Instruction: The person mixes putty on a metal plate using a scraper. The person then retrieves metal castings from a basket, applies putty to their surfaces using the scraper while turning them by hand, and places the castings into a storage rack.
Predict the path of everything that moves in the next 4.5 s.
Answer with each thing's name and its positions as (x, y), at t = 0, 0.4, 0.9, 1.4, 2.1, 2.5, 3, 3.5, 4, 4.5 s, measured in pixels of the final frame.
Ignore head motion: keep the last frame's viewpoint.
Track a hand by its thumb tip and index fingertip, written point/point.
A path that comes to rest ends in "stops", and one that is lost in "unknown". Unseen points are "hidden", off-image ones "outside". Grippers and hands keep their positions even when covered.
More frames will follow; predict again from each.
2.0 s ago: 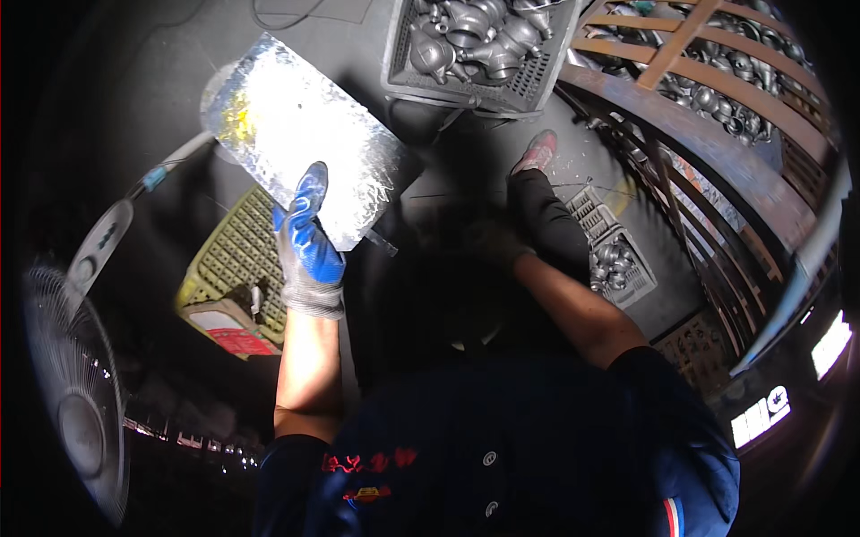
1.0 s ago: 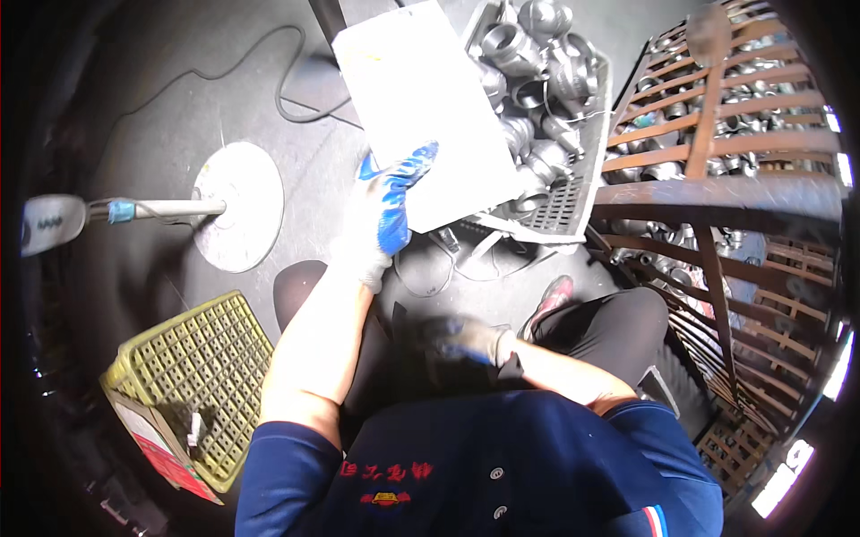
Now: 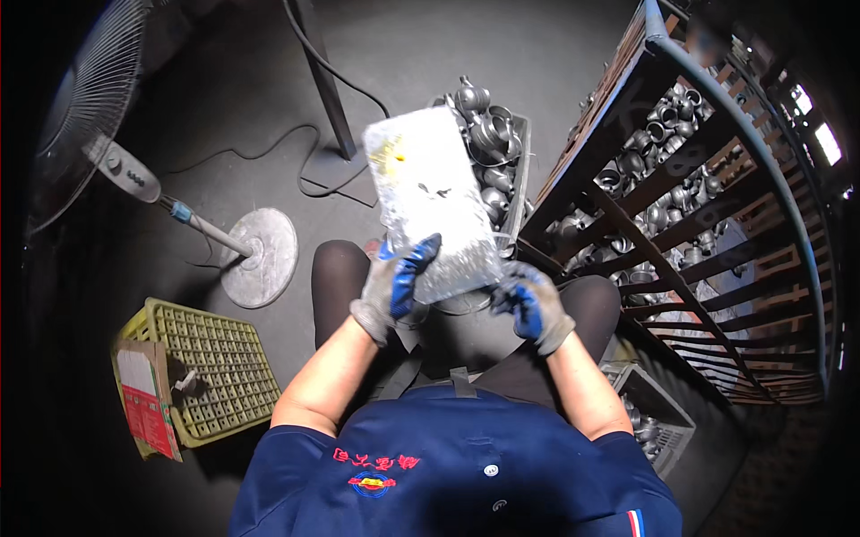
rectangular metal plate with yellow putty stain: (433, 204) (444, 173) (438, 188) (439, 189) (441, 193) (447, 195) (451, 192) (454, 199) (456, 202) (461, 197)
thin metal scraper: (474, 253) (498, 188) (488, 201) (468, 195) (469, 199) (468, 205) (491, 204) (488, 203) (486, 208) (500, 202)
left hand: (437, 239)/(439, 221) (443, 209)/(444, 194) (443, 217)/(442, 201) (445, 218)/(443, 203) (445, 224)/(445, 209) (450, 230)/(449, 217) (452, 217)/(453, 203) (446, 226)/(448, 210) (451, 230)/(450, 217) (455, 220)/(459, 214)
right hand: (510, 282)/(499, 271) (510, 210)/(509, 190) (502, 221)/(490, 194) (499, 225)/(486, 195) (496, 225)/(478, 191) (495, 222)/(479, 197) (516, 220)/(506, 196) (525, 223)/(503, 194) (521, 226)/(499, 202) (525, 217)/(512, 196)

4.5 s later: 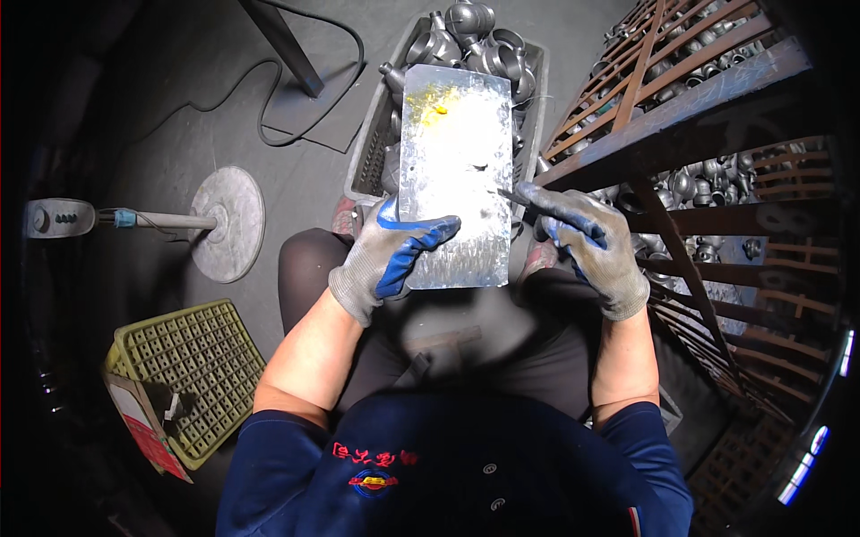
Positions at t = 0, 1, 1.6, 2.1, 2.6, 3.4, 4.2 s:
rectangular metal plate with yellow putty stain: (457, 176) (440, 164) (443, 163) (470, 189) (478, 195) (470, 196) (451, 187)
thin metal scraper: (516, 197) (505, 217) (507, 211) (519, 160) (510, 162) (520, 183) (500, 220)
left hand: (447, 214)/(453, 201) (444, 219)/(442, 194) (442, 228)/(438, 189) (460, 251)/(463, 219) (459, 260)/(463, 226) (451, 251)/(461, 222) (451, 240)/(456, 211)
right hand: (550, 224)/(535, 193) (540, 237)/(520, 215) (537, 223)/(528, 203) (552, 200)/(543, 160) (551, 203)/(542, 162) (553, 212)/(541, 179) (549, 251)/(527, 220)

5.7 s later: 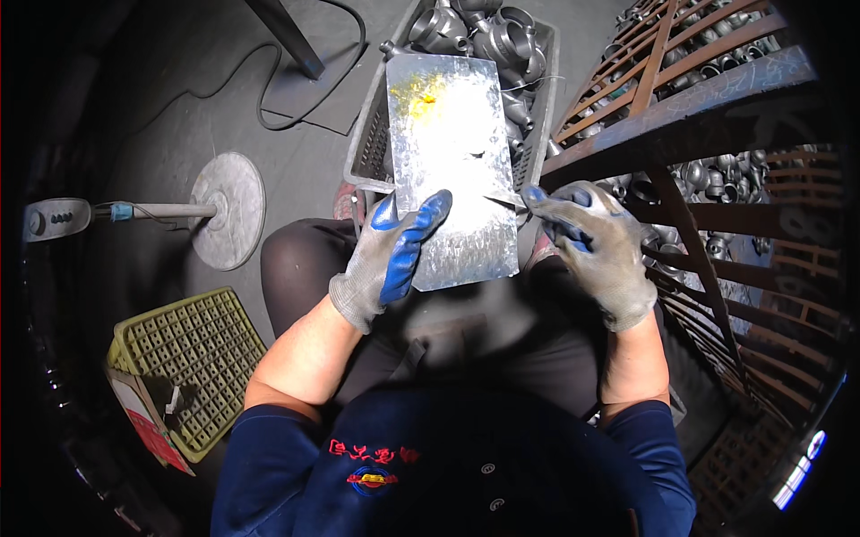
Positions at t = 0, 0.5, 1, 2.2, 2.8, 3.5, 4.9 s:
rectangular metal plate with yellow putty stain: (451, 170) (450, 170) (452, 172) (453, 177) (452, 176) (453, 180) (520, 184)
thin metal scraper: (511, 203) (511, 204) (512, 205) (498, 217) (498, 210) (498, 222) (576, 160)
left hand: (449, 202)/(459, 179) (438, 194)/(457, 173) (439, 194)/(456, 176) (442, 192)/(457, 174) (441, 191)/(457, 173) (440, 195)/(456, 176) (515, 197)/(519, 187)
right hand: (554, 235)/(538, 214) (554, 236)/(537, 213) (552, 229)/(538, 208) (546, 235)/(531, 219) (543, 235)/(525, 207) (545, 232)/(533, 213) (597, 202)/(585, 168)

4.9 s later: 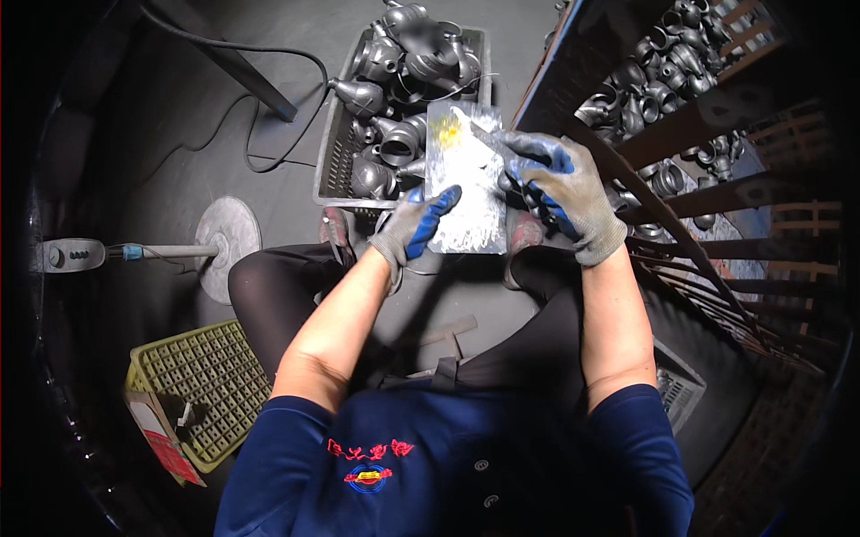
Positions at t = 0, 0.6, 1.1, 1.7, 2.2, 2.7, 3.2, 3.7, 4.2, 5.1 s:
rectangular metal plate with yellow putty stain: (465, 179) (450, 210) (459, 190) (460, 190) (453, 183) stops
thin metal scraper: (488, 138) (484, 126) (488, 122) (466, 249) (460, 225) (456, 224) (485, 197) (475, 167) (484, 163) (603, 149)
left hand: (457, 190)/(465, 182) (440, 221)/(440, 211) (436, 202)/(410, 184) (431, 217)/(414, 190) (402, 237)/(391, 205) (359, 308)/(338, 278) (327, 419)/(324, 419) (317, 392)/(315, 385) (314, 359)/(310, 339) (528, 362)/(523, 309)
right hand: (517, 171)/(501, 143) (516, 158)/(500, 132) (520, 156)/(506, 132) (485, 256)/(473, 253) (470, 236)/(468, 237) (472, 231)/(468, 230) (505, 205)/(499, 199) (489, 182)/(485, 178) (490, 168)/(484, 166) (598, 206)/(585, 173)

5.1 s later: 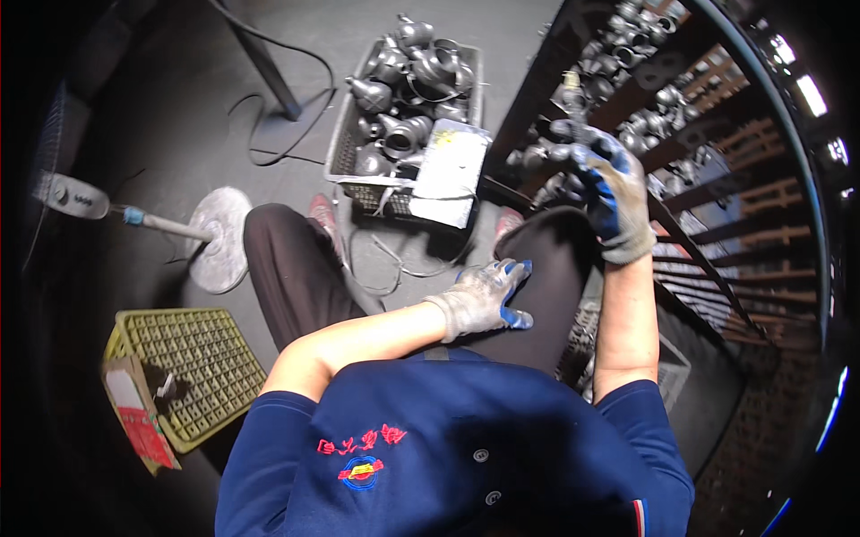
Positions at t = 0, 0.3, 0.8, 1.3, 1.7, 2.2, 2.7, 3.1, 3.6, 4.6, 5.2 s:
thin metal scraper: (576, 114) (615, 289) (578, 328) (592, 291) (460, 119) (470, 133) (479, 119) (440, 82) (433, 85) (441, 99) (446, 93)
gray metal casting with tapered spout: (438, 67) (438, 67) (438, 67) (438, 67) (438, 67) (447, 63) (382, 55) (386, 124) (392, 127) (389, 124) (413, 128)
left hand: (525, 314)/(517, 268) (516, 286)/(514, 267) (497, 305)/(501, 291) (459, 336)/(466, 326) (404, 120)/(404, 108) (437, 77)/(442, 77) (365, 64)/(372, 63) (364, 145)/(371, 133) (373, 135)/(391, 126) (393, 152)/(392, 134) (409, 156)/(408, 145)
right hand: (576, 152)/(564, 135) (583, 311)/(597, 285) (547, 361)/(549, 340) (569, 325)/(561, 298) (472, 142)/(453, 144) (479, 145)/(460, 147) (477, 135)/(468, 136) (429, 108)/(423, 99) (421, 110)/(414, 99) (441, 120)/(432, 121) (443, 110)/(425, 107)

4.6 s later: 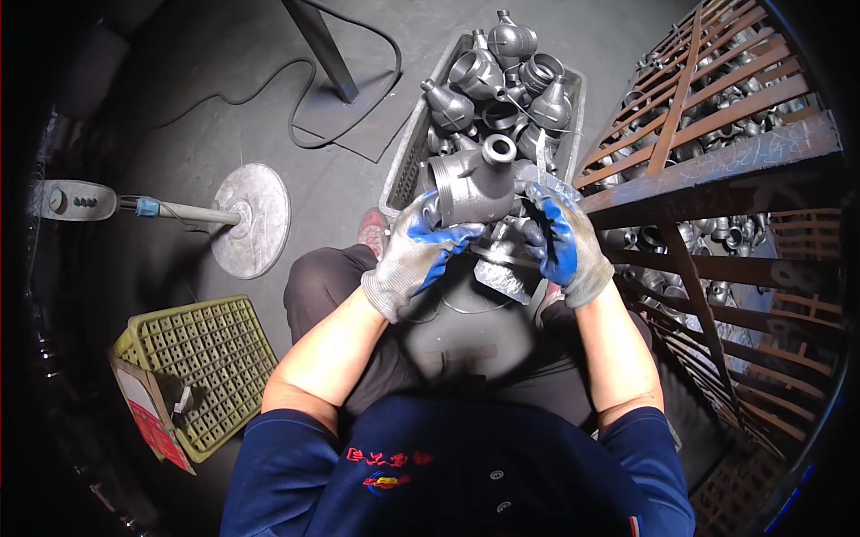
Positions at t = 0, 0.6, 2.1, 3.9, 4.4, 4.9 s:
thin metal scraper: (542, 161) (550, 155) (490, 202) (493, 209) (495, 207) (508, 209)
gray metal casting with tapered spout: (473, 183) (503, 199) (458, 169) (461, 177) stops
left hand: (473, 229)/(473, 195) (492, 242)/(493, 221) (451, 234)/(462, 203) (456, 225)/(470, 200) (462, 227)/(471, 192) (451, 205)/(465, 181)
right hand: (537, 192)/(523, 185) (542, 178)/(518, 163) (540, 248)/(520, 212) (541, 251)/(522, 215) (541, 245)/(523, 215) (543, 248)/(532, 215)

